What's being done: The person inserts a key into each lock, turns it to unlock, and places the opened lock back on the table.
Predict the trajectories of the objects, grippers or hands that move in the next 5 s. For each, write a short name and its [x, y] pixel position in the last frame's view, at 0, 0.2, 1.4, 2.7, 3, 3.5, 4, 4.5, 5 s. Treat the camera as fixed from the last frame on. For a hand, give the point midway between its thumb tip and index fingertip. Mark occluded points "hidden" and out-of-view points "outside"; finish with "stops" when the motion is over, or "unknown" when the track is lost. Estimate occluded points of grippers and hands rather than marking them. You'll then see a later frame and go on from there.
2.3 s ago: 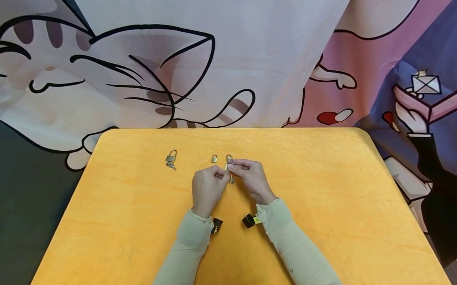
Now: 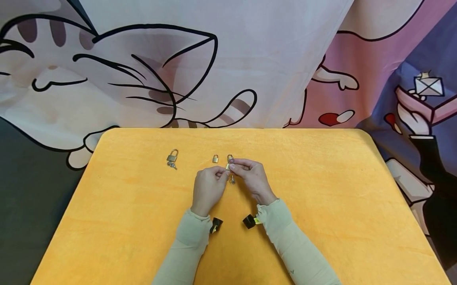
small brass padlock: [228, 165] [228, 166] [227, 166] [223, 163] [219, 159] [203, 156] [193, 157] [188, 158] [188, 158]
small silver key: [227, 170] [227, 170] [226, 170] [221, 168] [217, 164] [202, 162] [193, 162] [188, 163] [188, 163]
left hand: [229, 173] [229, 173] [227, 173] [210, 176] [203, 180] [194, 184] stops
right hand: [229, 163] [229, 163] [229, 165] [223, 163] [218, 159] [201, 156] [189, 157] [185, 160] [189, 157]

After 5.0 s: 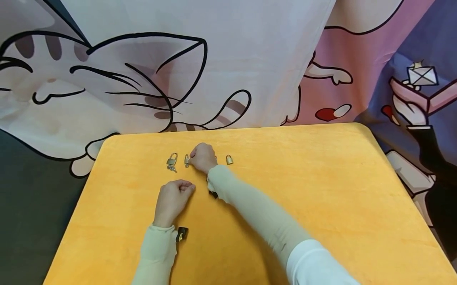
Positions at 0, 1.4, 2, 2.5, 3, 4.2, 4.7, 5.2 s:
small brass padlock: hidden hidden [209, 158] [228, 159] [229, 160] [229, 166] stops
small silver key: hidden [207, 176] [209, 176] [218, 171] [225, 170] stops
left hand: [192, 187] [205, 182] [206, 182] [218, 173] [224, 173] [226, 175] stops
right hand: [187, 160] [212, 160] [207, 159] [225, 154] [228, 158] [228, 165] stops

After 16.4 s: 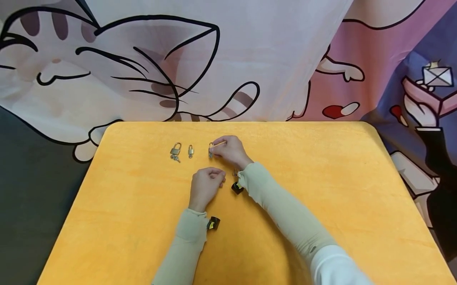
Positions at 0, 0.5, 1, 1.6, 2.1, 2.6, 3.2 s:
left hand: [224, 174] [221, 174] [219, 174] [227, 174] [235, 172] [236, 174] [236, 176]
right hand: [210, 147] [207, 149] [206, 152] [217, 147] [231, 146] [233, 150] [231, 154]

